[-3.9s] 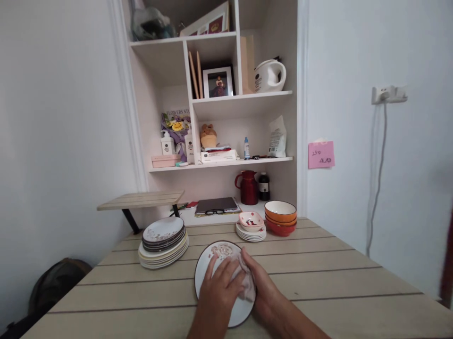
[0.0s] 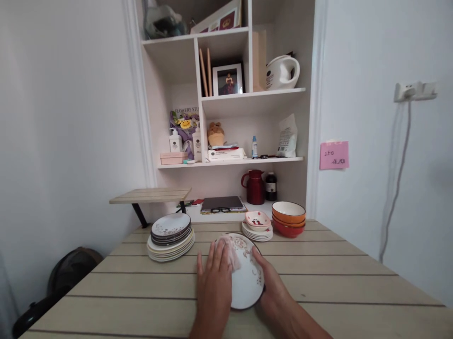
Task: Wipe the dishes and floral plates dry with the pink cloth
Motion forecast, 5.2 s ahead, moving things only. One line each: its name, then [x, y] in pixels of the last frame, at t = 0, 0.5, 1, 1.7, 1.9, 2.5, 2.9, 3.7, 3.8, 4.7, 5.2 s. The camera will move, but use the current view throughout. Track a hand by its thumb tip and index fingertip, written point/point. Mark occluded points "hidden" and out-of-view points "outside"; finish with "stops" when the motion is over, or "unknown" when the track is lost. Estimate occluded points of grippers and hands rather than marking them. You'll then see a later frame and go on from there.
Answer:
white floral plate with dark rim: [236, 271] [240, 267] [234, 274] [237, 271] [233, 276] [240, 267] [231, 278] [231, 281] [231, 283] [233, 274] [238, 270]
pink cloth: [228, 254] [248, 270] [226, 256] [240, 267] [225, 259] [231, 268] [216, 259] [219, 258] [213, 261] [219, 260] [223, 263]
left hand: [222, 267]/[229, 245] [243, 286]/[255, 265] [222, 269]/[225, 244] [233, 279]/[244, 256] [221, 272]/[226, 250] [226, 282]/[233, 260] [214, 270]/[214, 252] [217, 273]/[220, 252] [213, 270]/[211, 252] [220, 277]/[220, 255] [224, 280]/[222, 256]
right hand: [250, 248]/[235, 249] [254, 246]/[239, 251] [248, 249]/[233, 251] [250, 250]/[238, 252] [245, 251]/[233, 255] [251, 251]/[241, 251] [243, 253]/[233, 257] [244, 253]/[234, 259] [243, 253]/[232, 259] [245, 251]/[238, 256] [250, 249]/[242, 252]

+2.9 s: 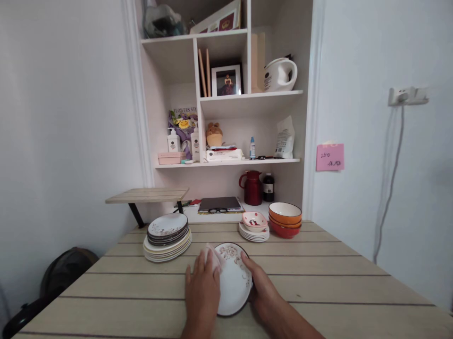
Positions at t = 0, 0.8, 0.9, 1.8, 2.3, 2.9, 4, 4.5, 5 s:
white floral plate with dark rim: [228, 279] [227, 282] [227, 283] [230, 275] [235, 271] [232, 272] stops
left hand: [210, 271]/[211, 253] [214, 274]/[217, 253] [210, 271]/[208, 252] [217, 278]/[217, 256] [220, 281]/[220, 256] [217, 279]/[218, 255] stops
right hand: [240, 253]/[230, 258] [241, 254]/[231, 259] [239, 253]/[229, 259] [242, 252]/[235, 257] [247, 249]/[239, 253] stops

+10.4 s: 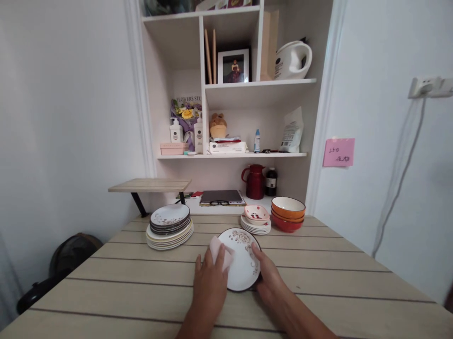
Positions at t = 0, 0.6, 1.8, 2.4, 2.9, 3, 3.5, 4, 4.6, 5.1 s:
white floral plate with dark rim: [238, 260] [236, 259] [232, 264] [236, 257] [232, 260] [232, 260] [232, 261] [233, 260] [236, 257] [227, 273]
pink cloth: [221, 253] [232, 260] [230, 251] [238, 261] [224, 252] [223, 252] [247, 270] [229, 253] [241, 260] [229, 246]
left hand: [221, 269]/[224, 246] [234, 273]/[241, 257] [229, 259]/[233, 243] [233, 273]/[244, 252] [223, 261]/[226, 241] [222, 261]/[225, 240] [244, 278]/[252, 255] [227, 263]/[231, 244] [233, 275]/[242, 262] [227, 255]/[230, 244]
right hand: [249, 243]/[243, 243] [249, 243]/[237, 246] [245, 242]/[236, 242] [250, 239]/[240, 238] [246, 241]/[236, 242] [246, 241]/[236, 241] [248, 241]/[235, 246] [248, 241]/[234, 242] [251, 239]/[237, 243] [240, 244]/[229, 244]

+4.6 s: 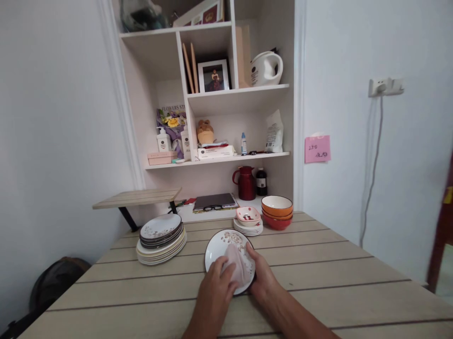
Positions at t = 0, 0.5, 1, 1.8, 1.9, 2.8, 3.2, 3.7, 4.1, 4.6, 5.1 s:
white floral plate with dark rim: [230, 263] [221, 281] [234, 259] [234, 259] [228, 266] [225, 270] [232, 262] [224, 270] [235, 257] [233, 259] [225, 269]
pink cloth: [235, 266] [222, 253] [226, 257] [239, 266] [241, 272] [240, 269] [225, 258] [227, 253] [242, 267] [225, 256] [217, 252]
left hand: [228, 282]/[235, 267] [220, 263]/[223, 250] [219, 275]/[228, 257] [232, 279]/[242, 268] [235, 280]/[245, 270] [236, 277]/[245, 265] [220, 271]/[226, 259] [221, 266]/[228, 252] [233, 282]/[244, 268] [218, 271]/[228, 257] [212, 265]/[219, 249]
right hand: [243, 243]/[230, 248] [231, 249]/[222, 251] [247, 241]/[235, 242] [246, 240]/[236, 246] [241, 243]/[232, 251] [238, 245]/[228, 252] [246, 241]/[234, 244] [237, 247]/[224, 251] [247, 239]/[237, 246] [246, 239]/[234, 242] [237, 245]/[224, 249]

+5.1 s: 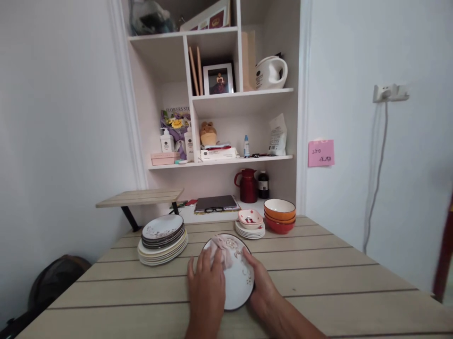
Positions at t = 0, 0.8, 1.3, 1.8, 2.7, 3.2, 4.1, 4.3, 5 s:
white floral plate with dark rim: [227, 272] [230, 273] [231, 269] [237, 259] [233, 269] [230, 272] [230, 272] [237, 262] [231, 270]
pink cloth: [220, 254] [220, 256] [239, 265] [232, 257] [242, 268] [225, 254] [219, 256] [226, 261] [218, 255]
left hand: [215, 267]/[222, 252] [212, 270]/[221, 253] [228, 279]/[240, 259] [225, 274]/[231, 252] [237, 284]/[246, 273] [219, 267]/[222, 251] [215, 268]/[221, 252] [224, 273]/[228, 259] [216, 271]/[221, 251]
right hand: [240, 248]/[227, 252] [242, 250]/[229, 251] [244, 247]/[231, 251] [253, 242]/[241, 244] [245, 246]/[232, 252] [242, 248]/[229, 253] [241, 248]/[228, 251] [250, 242]/[236, 244] [243, 248]/[230, 249]

